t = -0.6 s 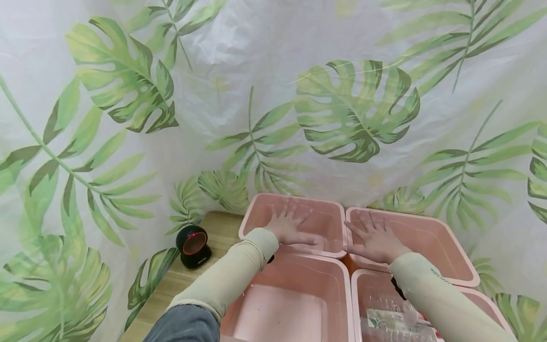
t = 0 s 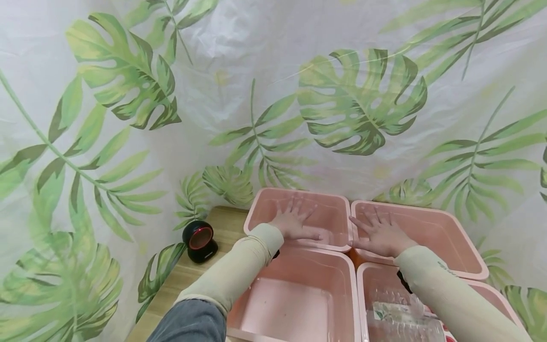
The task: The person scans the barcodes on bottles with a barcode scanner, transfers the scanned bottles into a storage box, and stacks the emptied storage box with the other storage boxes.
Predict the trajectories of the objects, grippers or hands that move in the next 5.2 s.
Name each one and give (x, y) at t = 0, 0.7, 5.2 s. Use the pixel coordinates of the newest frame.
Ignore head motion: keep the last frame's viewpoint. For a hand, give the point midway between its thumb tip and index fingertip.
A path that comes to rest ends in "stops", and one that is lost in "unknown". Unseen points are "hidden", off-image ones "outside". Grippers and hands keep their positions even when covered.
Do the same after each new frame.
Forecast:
clear water bottle with red and white label: (412, 331) (412, 331) (431, 267)
left hand: (308, 219) (308, 218) (407, 272)

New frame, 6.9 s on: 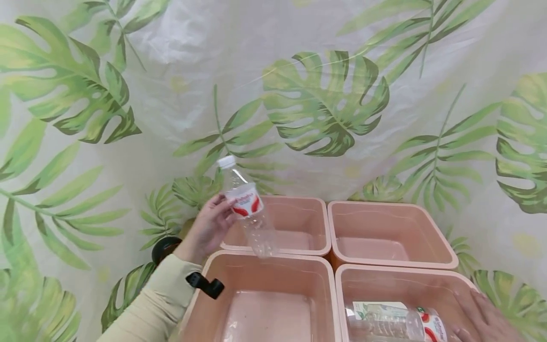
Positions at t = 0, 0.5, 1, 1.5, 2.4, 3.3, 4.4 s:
clear water bottle with red and white label: (250, 209) (192, 202) (174, 223) (174, 253) (176, 244) (224, 216) (269, 232)
left hand: (227, 197) (170, 196) (153, 214) (164, 247) (166, 236) (199, 216) (265, 229)

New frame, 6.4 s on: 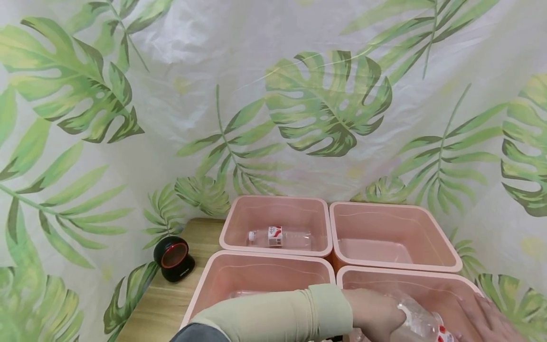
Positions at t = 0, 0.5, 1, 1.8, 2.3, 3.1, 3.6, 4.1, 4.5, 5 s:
green-collared tea bottle with bird picture label: hidden (377, 317) (333, 248) (341, 255) (320, 225) (252, 206) (207, 207) (174, 221) (167, 238) (163, 245)

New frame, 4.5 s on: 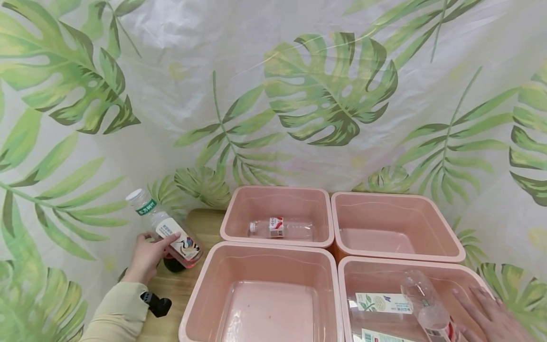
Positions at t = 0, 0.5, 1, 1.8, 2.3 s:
green-collared tea bottle with bird picture label: (168, 231) (163, 237) (160, 232) (208, 195) (255, 195)
left hand: (156, 232) (154, 238) (154, 232) (202, 196) (248, 195)

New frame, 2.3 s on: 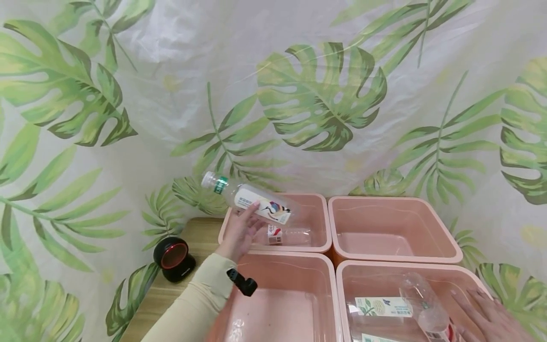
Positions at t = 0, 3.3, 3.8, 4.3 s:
green-collared tea bottle with bird picture label: (252, 201) (374, 244) stops
green-collared tea bottle with red picture label: (388, 339) (388, 339) (402, 337) (419, 334)
left hand: (245, 201) (379, 336) unknown

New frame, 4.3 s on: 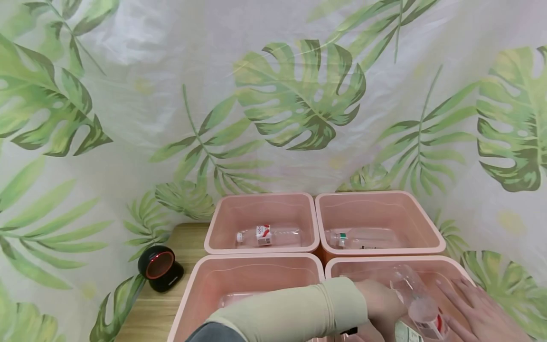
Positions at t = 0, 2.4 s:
green-collared tea bottle with red picture label: (402, 332) (263, 224)
left hand: (381, 336) (247, 211)

